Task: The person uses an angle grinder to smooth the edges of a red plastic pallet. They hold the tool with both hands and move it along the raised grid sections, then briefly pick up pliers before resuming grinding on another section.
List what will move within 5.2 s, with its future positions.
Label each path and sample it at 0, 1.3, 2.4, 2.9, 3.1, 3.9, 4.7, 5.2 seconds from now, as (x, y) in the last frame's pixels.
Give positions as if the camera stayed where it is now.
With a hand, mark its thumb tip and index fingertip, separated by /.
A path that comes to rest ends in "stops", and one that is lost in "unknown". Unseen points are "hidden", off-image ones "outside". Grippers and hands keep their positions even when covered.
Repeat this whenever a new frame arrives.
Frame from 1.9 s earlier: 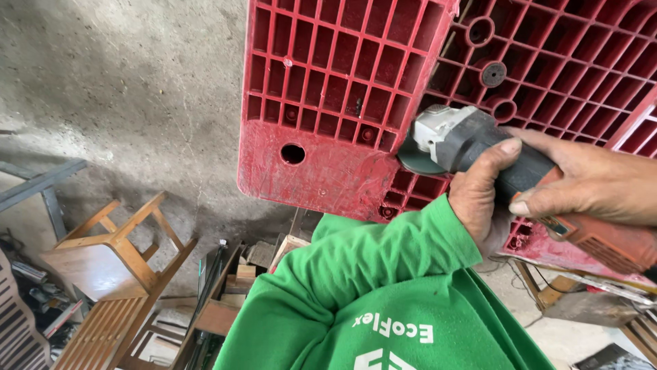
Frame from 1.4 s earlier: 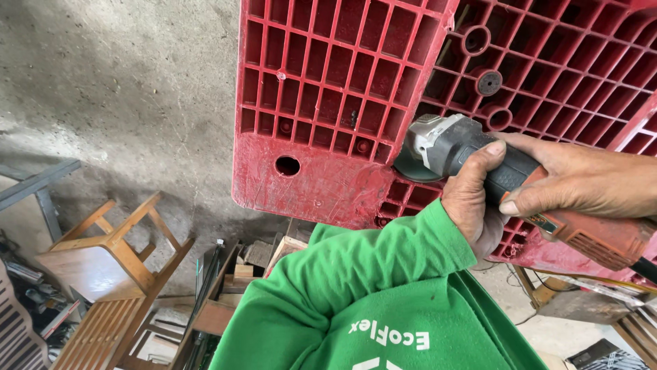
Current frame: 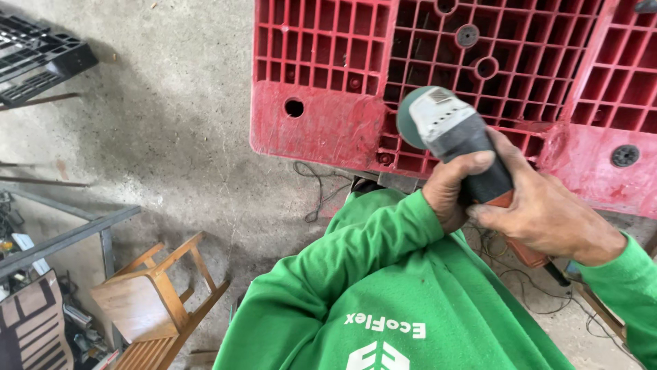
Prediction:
orange and grey angle grinder: (483, 173) (433, 247) outside outside outside outside outside outside
left hand: (482, 155)/(497, 149) (435, 277)/(459, 249) outside outside outside outside outside outside
right hand: (471, 213)/(493, 127) (387, 270)/(446, 234) outside outside outside outside outside outside

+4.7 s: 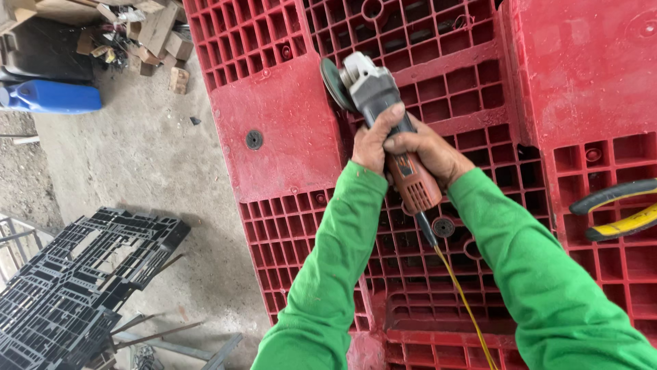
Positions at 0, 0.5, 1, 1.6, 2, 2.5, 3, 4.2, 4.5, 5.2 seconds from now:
orange and grey angle grinder: (391, 125) (398, 140) (400, 148) (391, 122) (394, 127) (394, 119) (399, 126) (407, 190) (410, 202) (412, 232)
left hand: (394, 113)/(401, 120) (400, 123)/(406, 128) (402, 133)/(409, 138) (388, 108)/(398, 114) (392, 109)/(400, 116) (397, 104)/(402, 114) (407, 109)/(413, 120) (414, 178)/(419, 180) (419, 190)/(426, 194) (420, 222)/(425, 219)
right hand: (391, 144)/(382, 125) (398, 155)/(389, 139) (400, 165)/(389, 144) (390, 141)/(383, 117) (391, 139)/(382, 122) (394, 136)/(383, 122) (400, 144)/(390, 133) (409, 208)/(399, 191) (413, 219)/(403, 203) (416, 254)/(404, 231)

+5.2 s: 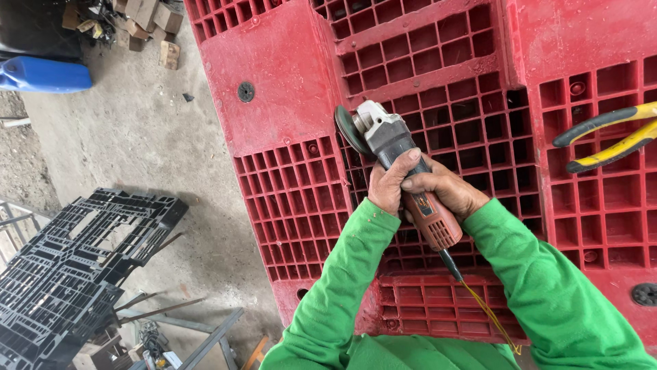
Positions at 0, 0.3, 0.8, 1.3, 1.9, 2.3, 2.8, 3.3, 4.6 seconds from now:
orange and grey angle grinder: (403, 166) (403, 169) (405, 176) (397, 171) (393, 149) (398, 144) (398, 143) (396, 136) (396, 122)
left hand: (411, 153)/(416, 155) (411, 155)/(418, 160) (408, 164)/(413, 165) (400, 162)/(404, 154) (396, 138)/(401, 137) (402, 138)/(406, 135) (400, 136)/(403, 135) (400, 129)/(407, 133) (402, 118)/(410, 125)
right hand: (407, 184)/(397, 169) (408, 184)/(397, 170) (405, 197)/(397, 168) (395, 190)/(392, 153) (391, 171)/(388, 146) (399, 170)/(393, 146) (396, 166)/(391, 140) (396, 161)/(390, 138) (402, 148)/(392, 132)

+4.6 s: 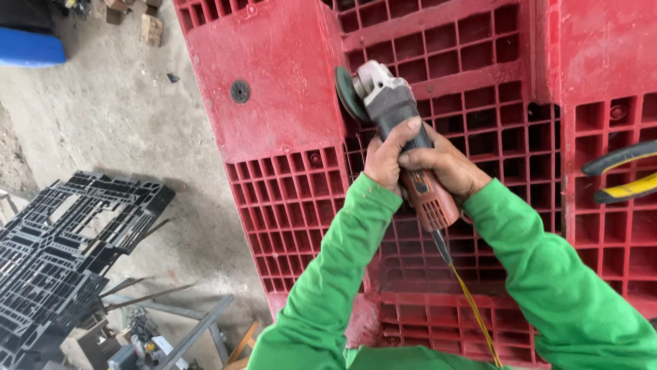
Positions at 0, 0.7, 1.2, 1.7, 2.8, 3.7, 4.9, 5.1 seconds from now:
orange and grey angle grinder: (403, 135) (401, 131) (402, 131) (402, 133) (395, 114) (397, 105) (406, 66) (408, 74)
left hand: (410, 132)/(419, 138) (410, 117)/(416, 122) (408, 121)/(415, 127) (407, 122)/(414, 125) (397, 100)/(404, 101) (401, 89)/(409, 94) (413, 39)/(423, 59) (416, 53)/(425, 70)
right hand: (409, 167)/(397, 144) (406, 154)/(398, 132) (403, 157)/(395, 133) (404, 159)/(395, 130) (395, 137)/(386, 108) (397, 127)/(387, 96) (413, 81)/(399, 74) (416, 92)/(402, 83)

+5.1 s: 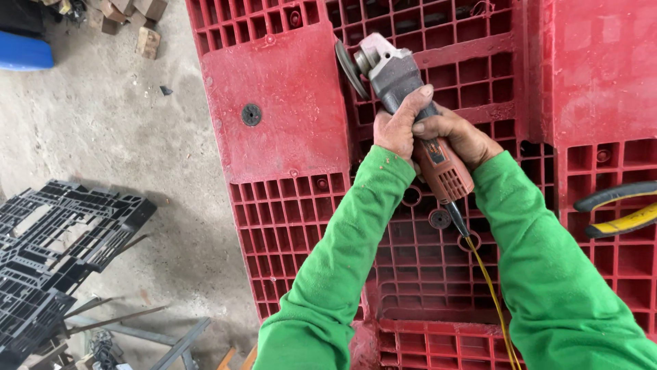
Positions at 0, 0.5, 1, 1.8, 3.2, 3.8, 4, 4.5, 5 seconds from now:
orange and grey angle grinder: (413, 110) (414, 141) (419, 170) (405, 125) (405, 113) (403, 116) (400, 121) (403, 179) (403, 209)
left hand: (422, 92)/(428, 107) (422, 122)/(428, 133) (435, 163)/(438, 163) (421, 113)/(417, 119) (420, 97)/(420, 102) (424, 102)/(424, 117) (422, 104)/(422, 121) (421, 172)/(420, 175) (423, 202)/(420, 201)
right hand: (420, 127)/(405, 116) (421, 157)/(407, 144) (425, 206)/(416, 164) (404, 180)/(416, 118) (407, 167)/(414, 101) (408, 172)/(416, 113) (404, 175)/(412, 114) (408, 240)/(416, 176) (410, 273)/(414, 203)

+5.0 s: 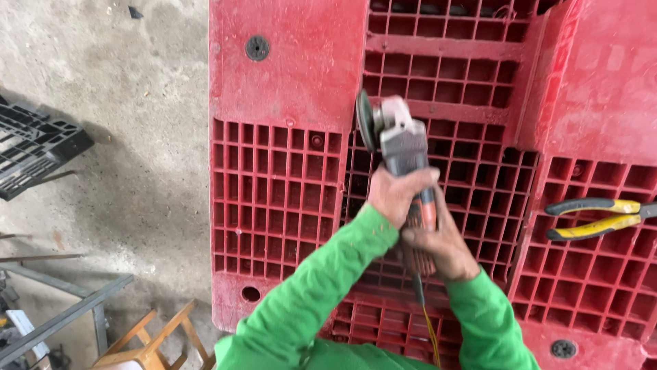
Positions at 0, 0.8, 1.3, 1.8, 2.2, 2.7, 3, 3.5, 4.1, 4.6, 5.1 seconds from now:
orange and grey angle grinder: (410, 177) (409, 189) (419, 144) (441, 223) (479, 226) (502, 114) (506, 99) (505, 115) (511, 103) (509, 107) (508, 114)
left hand: (433, 172)/(427, 173) (428, 191)/(423, 191) (439, 133)/(435, 143) (454, 228)/(465, 215) (473, 231)/(511, 209) (522, 114)/(523, 119) (525, 93)/(528, 104) (521, 113)/(524, 123) (529, 95)/(528, 106) (529, 104)/(530, 116) (528, 110)/(530, 120)
right hand: (408, 236)/(417, 177) (403, 255)/(420, 190) (421, 209)/(424, 148) (421, 281)/(465, 226) (461, 294)/(440, 250) (460, 172)/(507, 138) (462, 151)/(508, 127) (458, 161)/(499, 144) (467, 152)/(506, 133) (463, 155)/(505, 138) (463, 159)/(502, 144)

